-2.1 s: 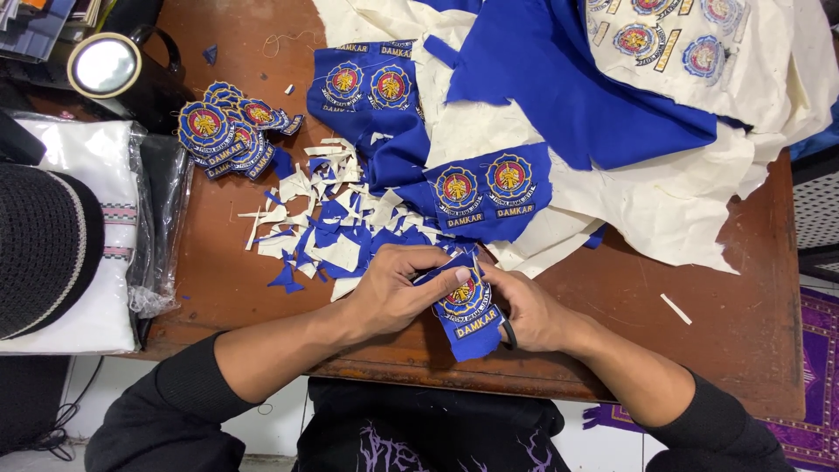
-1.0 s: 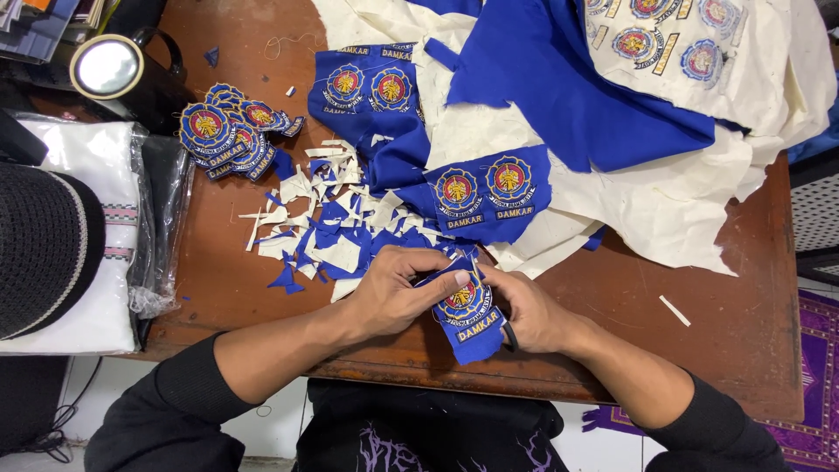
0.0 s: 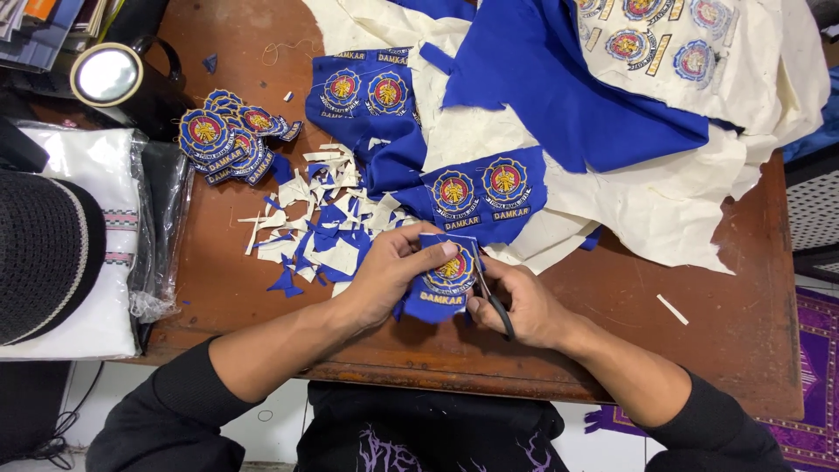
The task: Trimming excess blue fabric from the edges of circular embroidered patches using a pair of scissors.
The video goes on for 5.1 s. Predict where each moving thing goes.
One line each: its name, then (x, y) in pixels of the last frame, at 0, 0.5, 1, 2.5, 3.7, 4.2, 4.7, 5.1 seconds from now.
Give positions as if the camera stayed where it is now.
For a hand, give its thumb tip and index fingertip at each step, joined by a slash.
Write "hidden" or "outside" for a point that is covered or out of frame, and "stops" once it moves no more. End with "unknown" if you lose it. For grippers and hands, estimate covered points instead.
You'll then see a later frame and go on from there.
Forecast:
left hand: (459, 250)/(460, 250) (473, 268)/(469, 266) (466, 255)/(458, 265) (457, 266)/(459, 276) (470, 260)/(459, 282) stops
right hand: (466, 302)/(462, 292) (465, 301)/(464, 288) (463, 304)/(465, 294) (467, 311)/(455, 290) (463, 311)/(461, 305) (457, 319)/(449, 298) stops

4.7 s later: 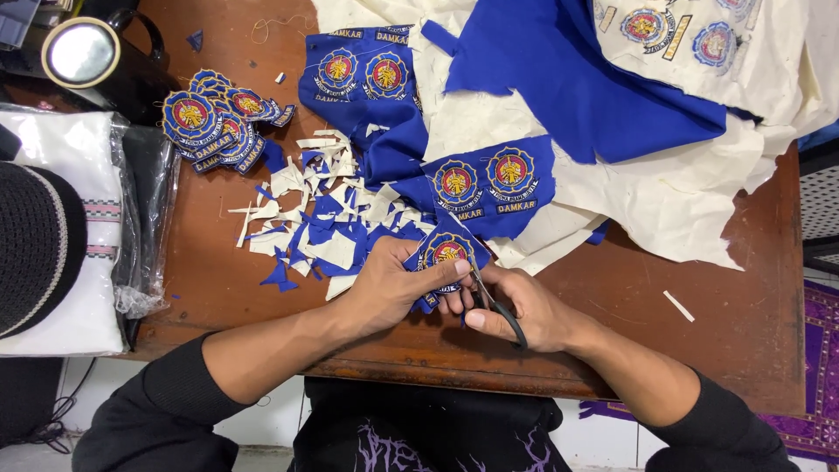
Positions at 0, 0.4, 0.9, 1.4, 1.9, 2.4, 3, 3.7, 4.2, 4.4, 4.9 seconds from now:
left hand: (474, 263)/(466, 289) (473, 263)/(463, 288) (468, 258)/(467, 273) (478, 259)/(472, 270) (470, 261)/(467, 272) (466, 262)/(463, 270) (481, 265)/(468, 274) (474, 268)/(465, 275) (469, 257)/(464, 262) (475, 269)/(472, 267) (472, 274)/(473, 269)
right hand: (460, 320)/(453, 299) (457, 318)/(450, 299) (463, 310)/(461, 298) (465, 318)/(467, 307) (465, 313)/(467, 304) (465, 311)/(466, 303) (467, 309)/(467, 305) (462, 311)/(464, 301) (468, 313)/(469, 310) (476, 321)/(467, 308) (482, 332)/(468, 308)

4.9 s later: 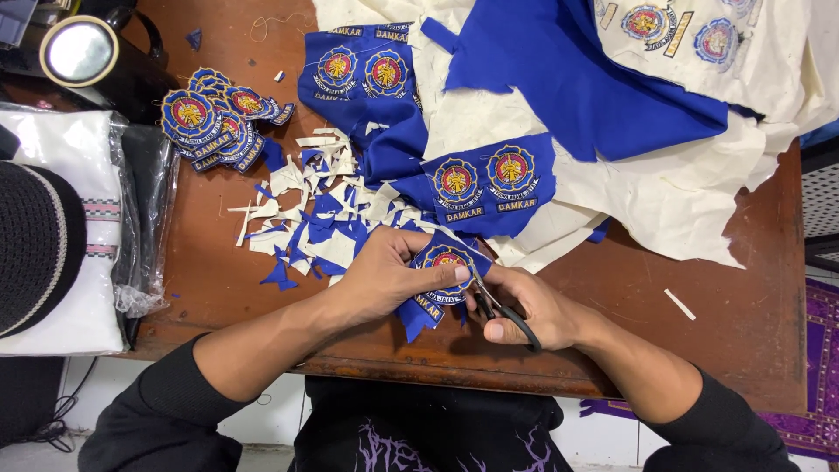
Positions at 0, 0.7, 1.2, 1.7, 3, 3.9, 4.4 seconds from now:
right hand: (483, 331)/(469, 306) (475, 323)/(466, 300) (469, 322)/(461, 300) (468, 321)/(456, 288) (466, 319)/(458, 290) (478, 318)/(465, 292) (472, 317)/(458, 283)

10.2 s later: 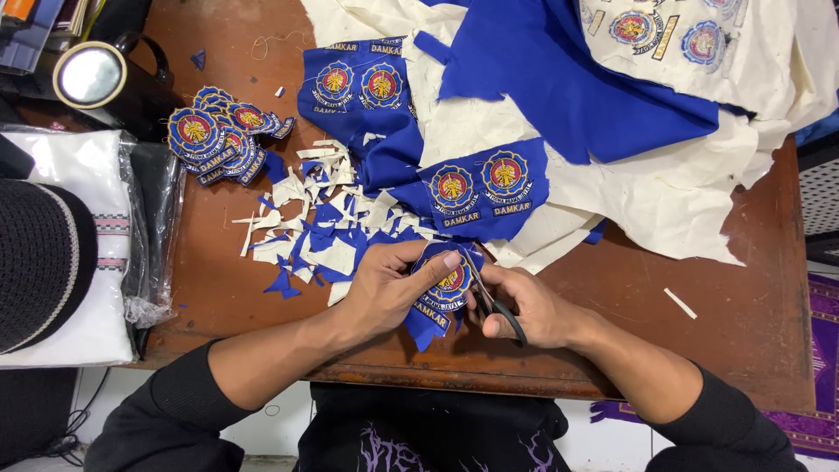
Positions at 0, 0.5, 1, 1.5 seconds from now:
blue embroidered DAMKAR patch: (442, 290) (442, 289) (441, 282) (433, 273)

